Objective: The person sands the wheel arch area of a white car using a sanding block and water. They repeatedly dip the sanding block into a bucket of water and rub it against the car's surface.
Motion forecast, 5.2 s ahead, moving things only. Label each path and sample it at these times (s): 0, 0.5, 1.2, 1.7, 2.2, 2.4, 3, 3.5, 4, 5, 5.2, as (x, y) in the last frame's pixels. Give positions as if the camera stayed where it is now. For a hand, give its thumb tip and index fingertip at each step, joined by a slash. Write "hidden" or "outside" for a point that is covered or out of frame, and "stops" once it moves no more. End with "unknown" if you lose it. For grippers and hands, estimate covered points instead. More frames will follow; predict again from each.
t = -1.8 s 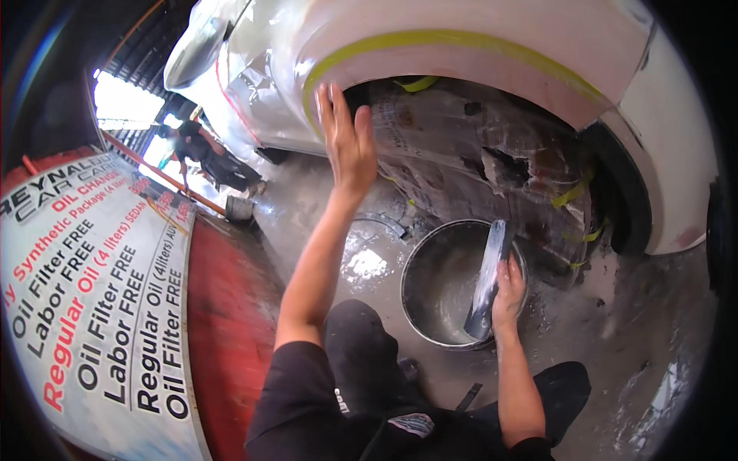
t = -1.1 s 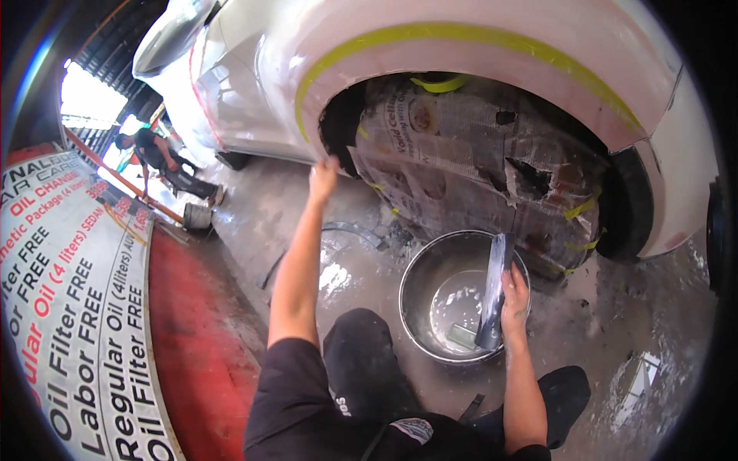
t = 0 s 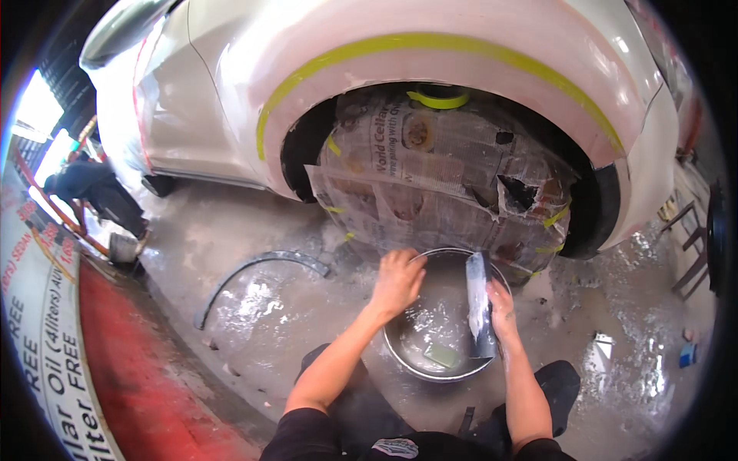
long black and tan sanding block: (481, 305) (461, 315) (506, 158) (514, 54) (468, 99) (453, 128) (515, 47) (466, 21) (408, 8) (336, 35) (344, 32)
right hand: (487, 285)/(485, 277) (453, 321)/(460, 316) (527, 195)/(486, 155) (529, 92)/(492, 39) (501, 134)/(441, 103) (485, 161)/(426, 134) (520, 77)/(472, 39) (474, 44)/(424, 23) (402, 22)/(361, 13) (345, 56)/(290, 55) (365, 52)/(313, 55)

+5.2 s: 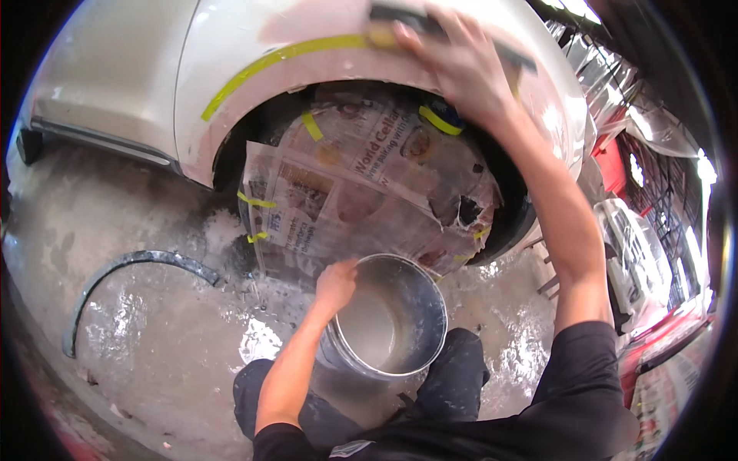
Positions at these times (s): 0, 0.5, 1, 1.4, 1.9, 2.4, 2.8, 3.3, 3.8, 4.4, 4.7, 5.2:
long black and tan sanding block: (447, 39) (442, 25) (443, 6) (417, 21) (398, 22) (375, 0) (369, 22) (346, 5) (323, 6) outside (334, 8) (354, 10)
right hand: (439, 62)/(405, 33) (426, 36)/(397, 15) (409, 31)/(373, 2) (403, 41)/(360, 17) (367, 39)/(339, 4) (337, 28)/outside (342, 51)/(309, 25) (329, 53)/(291, 15) (309, 56)/(272, 20) (295, 59)/(262, 8) (302, 61)/(277, 13) (324, 59)/(300, 16)

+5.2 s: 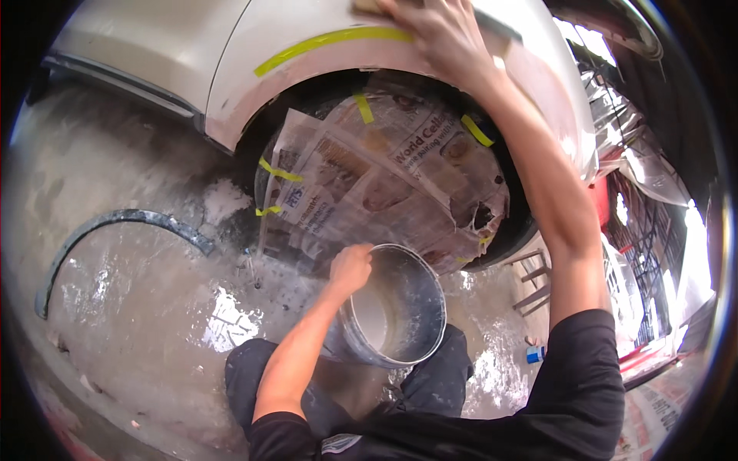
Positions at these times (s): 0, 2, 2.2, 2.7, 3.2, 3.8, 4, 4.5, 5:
long black and tan sanding block: (438, 15) (518, 42) (522, 77) (405, 304) (394, 305) (401, 306) stops
left hand: (368, 258)/(370, 252) (363, 256)/(365, 244) (359, 240)/(355, 226) (553, 147)/(560, 97) (261, 42)/(224, 37) (491, 111)/(497, 62) (334, 41)/(298, 12) (330, 322)/(320, 320) (397, 189)/(388, 175)
right hand: (397, 49)/(387, 3) (505, 61)/(489, 35) (500, 106)/(493, 65) (412, 286)/(395, 286) (405, 291)/(392, 281) (407, 290)/(394, 279) (408, 290)/(395, 278) (417, 288)/(405, 274) (414, 288)/(401, 273)

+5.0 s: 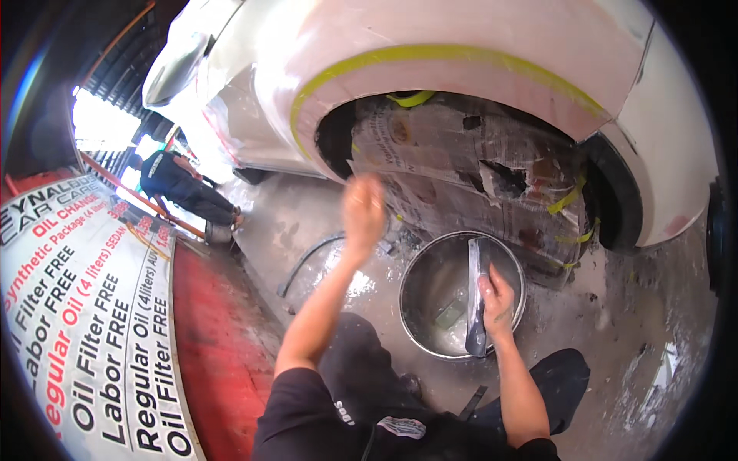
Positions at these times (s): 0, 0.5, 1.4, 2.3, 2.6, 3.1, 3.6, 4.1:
long black and tan sanding block: (477, 296) (474, 298) (473, 295) (472, 314) (470, 295) (477, 305) (486, 296) (481, 290)
left hand: (385, 194)/(383, 184) (277, 99)/(272, 96) (455, 78)/(435, 44) (602, 275)/(638, 241) (515, 118)/(499, 53) (633, 259)/(661, 221) (424, 269)/(417, 252) (423, 273)/(423, 259)
right hand: (483, 280)/(489, 262) (471, 284)/(478, 264) (473, 276)/(478, 262) (469, 280)/(474, 263) (468, 277)/(472, 260) (483, 272)/(484, 260) (488, 271)/(501, 261) (481, 296)/(481, 285)

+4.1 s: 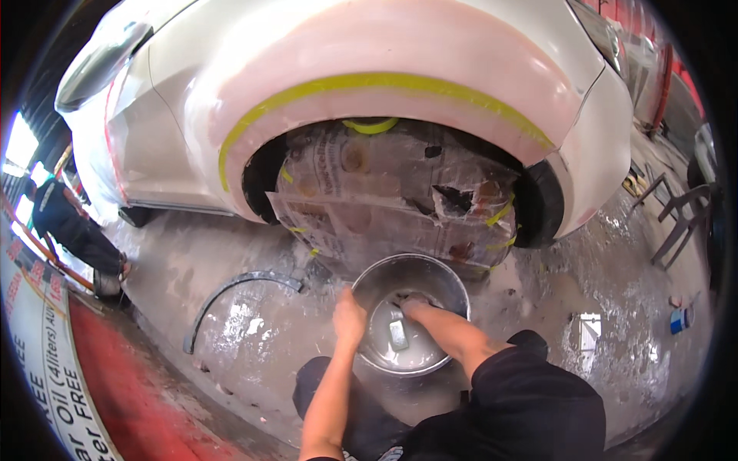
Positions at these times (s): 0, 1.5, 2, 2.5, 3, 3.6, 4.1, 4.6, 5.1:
long black and tan sanding block: (406, 305) (580, 121) (576, 81) (574, 78) (577, 132) (564, 81) (574, 136) (579, 66) (560, 103)
left hand: (360, 295)/(357, 282) (366, 275)/(359, 274) (370, 273)/(363, 272) (364, 276)/(359, 272) (365, 275)/(359, 273) (365, 275)/(360, 274) (363, 275)/(358, 274) (367, 272)/(361, 270) (363, 276)/(357, 276)
right hand: (408, 310)/(404, 301) (564, 113)/(562, 78) (566, 92)/(553, 56) (559, 97)/(549, 63) (563, 121)/(555, 92) (553, 90)/(540, 59) (559, 129)/(555, 100) (556, 75)/(552, 43) (548, 97)/(546, 64)

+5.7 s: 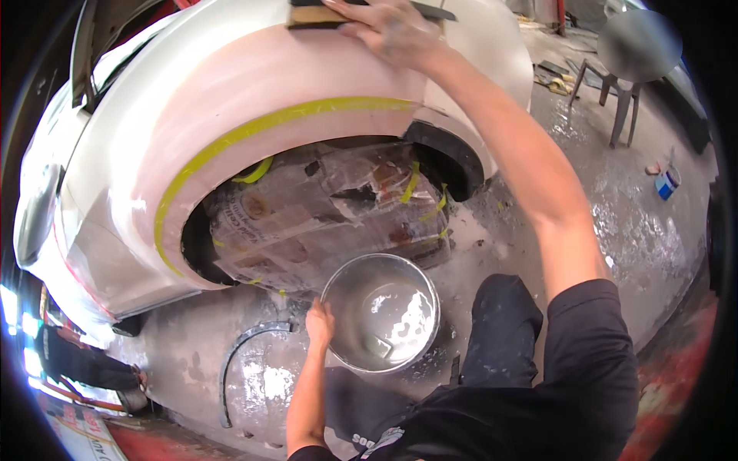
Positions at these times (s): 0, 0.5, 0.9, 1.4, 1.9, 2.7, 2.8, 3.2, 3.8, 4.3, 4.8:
long black and tan sanding block: (367, 16) (383, 67) (393, 85) (420, 94) (411, 297) (408, 317) (407, 318) (412, 308) (406, 317) (378, 124) (369, 87)
left hand: (328, 304)/(322, 304) (324, 307)/(320, 308) (326, 308)/(321, 308) (267, 136)/(240, 103) (341, 97)/(297, 48) (208, 141)/(171, 130) (190, 132)/(158, 124) (293, 147)/(260, 108) (336, 323)/(322, 303) (332, 305)/(321, 294) (331, 304)/(325, 300)
right hand: (356, 36)/(336, 6) (376, 86)/(358, 57) (389, 91)/(367, 63) (413, 120)/(398, 84) (410, 283)/(403, 290) (403, 299)/(399, 310) (402, 299)/(398, 310) (399, 289)/(393, 299) (407, 323)/(406, 319) (386, 156)/(344, 128) (361, 80)/(324, 74)

